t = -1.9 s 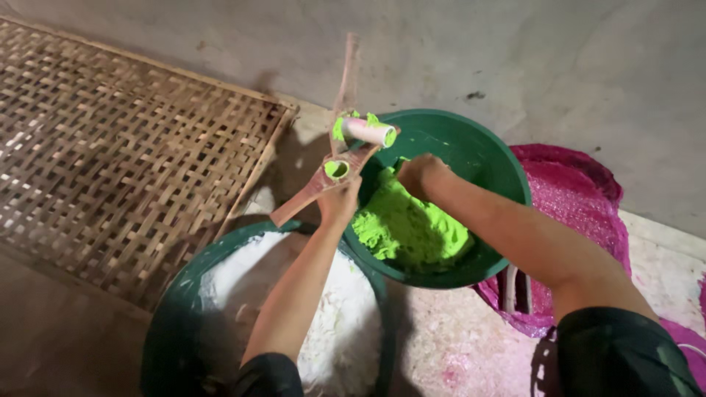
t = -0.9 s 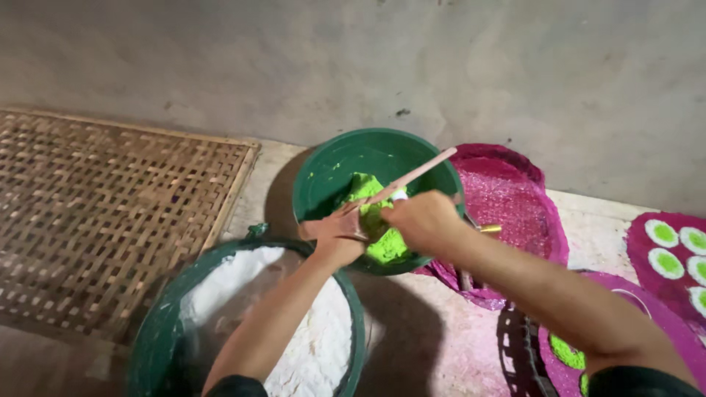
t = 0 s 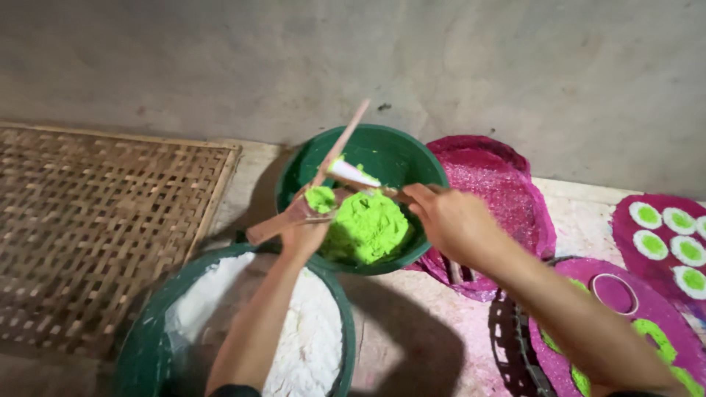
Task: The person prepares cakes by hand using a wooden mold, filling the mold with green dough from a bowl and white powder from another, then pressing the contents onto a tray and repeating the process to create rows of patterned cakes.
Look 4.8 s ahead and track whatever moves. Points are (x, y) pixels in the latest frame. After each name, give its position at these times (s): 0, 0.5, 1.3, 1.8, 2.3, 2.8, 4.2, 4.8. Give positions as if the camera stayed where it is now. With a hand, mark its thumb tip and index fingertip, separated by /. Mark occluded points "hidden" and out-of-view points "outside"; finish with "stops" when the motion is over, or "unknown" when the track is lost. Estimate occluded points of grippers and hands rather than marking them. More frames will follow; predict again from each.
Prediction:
brown wooden dough press with brass nozzle: (320, 196) (342, 183) (535, 297) outside outside (419, 275) outside outside
short wooden spatula: (386, 193) (389, 202) (397, 235) stops
round woven tray with pink liner: (609, 340) (609, 340) (609, 340) (609, 340) (609, 340) (609, 340) (606, 360) (617, 369)
left hand: (343, 202)/(337, 185) (362, 196)/(350, 173) (486, 342)/(502, 302) outside outside (383, 199)/(376, 196) (542, 272)/(547, 266) (541, 365)/(521, 335)
right hand: (413, 210)/(406, 195) (402, 223)/(391, 202) (640, 292)/(597, 205) outside outside (453, 343)/(448, 288) outside outside

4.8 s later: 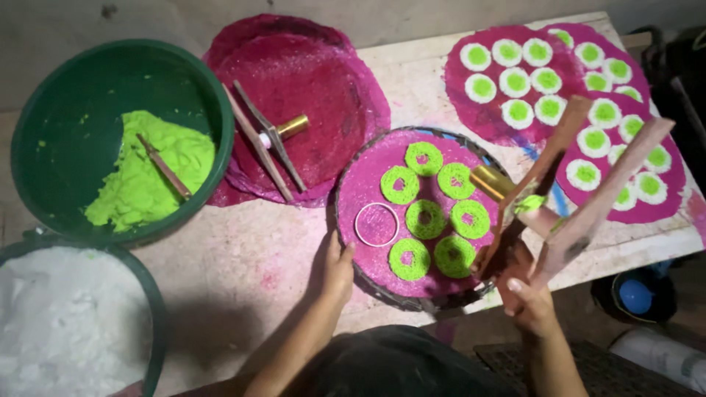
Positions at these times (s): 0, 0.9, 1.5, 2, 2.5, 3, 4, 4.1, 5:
brown wooden dough press with brass nozzle: (543, 216) (413, 236) (390, 206) (364, 213) (374, 199) (410, 214) (509, 220) (497, 218) (333, 183)
thin pale ring mold: (376, 225) (376, 225) (376, 225) (376, 225) (376, 225) (376, 225) (345, 192) (345, 191) (329, 199)
round woven tray with pink liner: (424, 218) (406, 219) stops
left hand: (355, 242)/(338, 220) (337, 194)/(365, 174) (299, 171)/(317, 164) (285, 179)/(301, 176) (298, 152)/(314, 154) (335, 186)/(354, 176) (354, 216)/(333, 157) (355, 211)/(328, 151) (252, 159)/(273, 164)
right hand: (515, 284)/(513, 238) (469, 290)/(433, 290) (436, 217)/(446, 259) (394, 221)/(420, 259) (398, 213)/(406, 227) (447, 234)/(448, 242) (545, 273)/(516, 252) (531, 265)/(510, 256) (355, 178)/(383, 205)

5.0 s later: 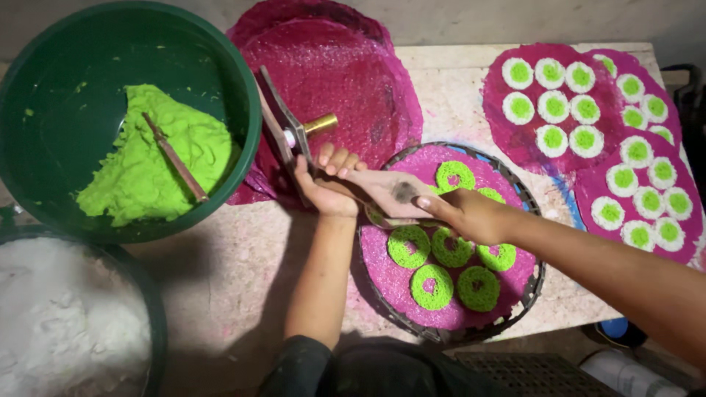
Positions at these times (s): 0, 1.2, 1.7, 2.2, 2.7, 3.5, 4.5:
brown wooden dough press with brass nozzle: (392, 198) (532, 179) (386, 99) (363, 87) stops
grayish wooden dough press with brass nozzle: (292, 137) (292, 137) (292, 137) (284, 132) (404, 235) (432, 221) (400, 186)
thin pale ring mold: (382, 214) (388, 202) (293, 255) (284, 291) (282, 286) (280, 280) (280, 280)
left hand: (299, 156)/(323, 165) (392, 229)/(389, 166) (308, 281)/(289, 225) (294, 309)/(268, 266) (290, 172)/(344, 153) (354, 153)/(369, 169) (328, 113)/(342, 129)
right hand: (422, 200)/(436, 226) (578, 209)/(530, 231) (403, 148)/(421, 140) (282, 180)/(310, 134) (452, 241)/(436, 257) (464, 226)/(466, 242) (434, 192)/(437, 209)

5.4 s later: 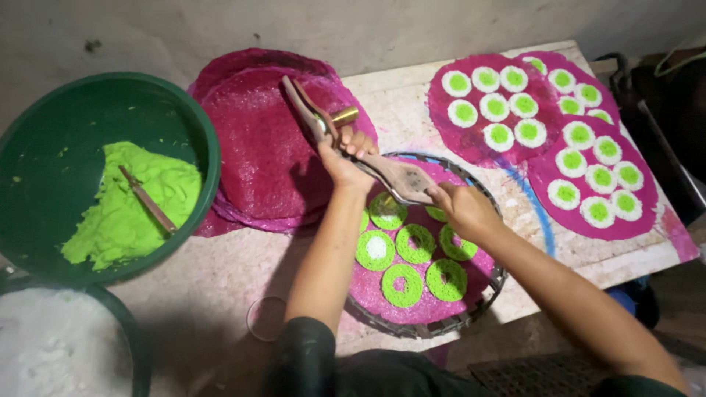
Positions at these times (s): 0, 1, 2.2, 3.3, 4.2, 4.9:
grayish wooden dough press with brass nozzle: (404, 182) (450, 245) outside outside outside outside
left hand: (328, 129)/(346, 144) (410, 251)/(414, 215) outside outside outside outside
right hand: (432, 190)/(440, 203) (477, 261)/(481, 240) outside outside outside outside

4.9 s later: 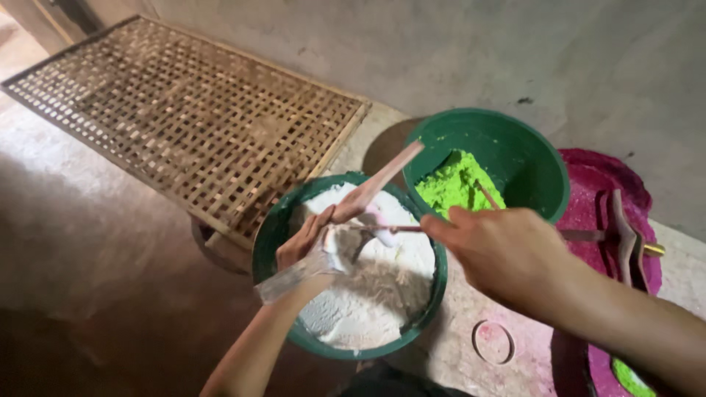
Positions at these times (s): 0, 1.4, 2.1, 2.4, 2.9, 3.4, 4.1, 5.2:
grayish wooden dough press with brass nozzle: (340, 240) (334, 255) (343, 249) (327, 220) (349, 215) (329, 213) (299, 221) (535, 352)
long wooden spatula: (474, 232) (461, 245) (438, 263) (406, 236) (400, 245) (394, 272) (440, 223) (360, 297)
left hand: (344, 247)/(332, 211) (351, 271)/(354, 242) (358, 248)/(357, 222) (341, 229)/(327, 204) (356, 224)/(339, 186) (334, 224)/(334, 201) (296, 253)/(307, 238) (480, 388)/(493, 349)
right hand: (472, 249)/(436, 225) (458, 259)/(434, 249) (406, 275)/(393, 259) (447, 266)/(419, 232) (410, 268)/(397, 239) (410, 283)/(396, 260) (456, 235)/(435, 215) (644, 360)/(598, 276)

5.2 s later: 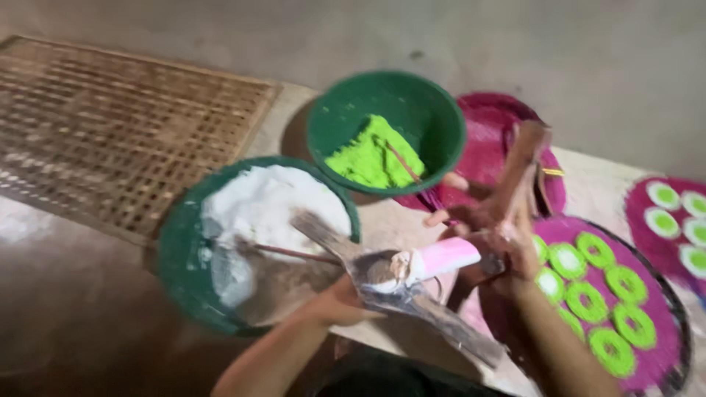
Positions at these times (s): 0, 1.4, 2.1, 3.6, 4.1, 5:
grayish wooden dough press with brass nozzle: (430, 265) (656, 350) outside outside (657, 358) (635, 338)
left hand: (399, 314)/(407, 278) (582, 259)/(596, 262) (622, 225)/(648, 227) (586, 349)/(582, 343) (587, 264)/(618, 254) (553, 256)/(574, 263)
right hand: (495, 236)/(462, 183) outside outside outside outside (687, 376)/outside

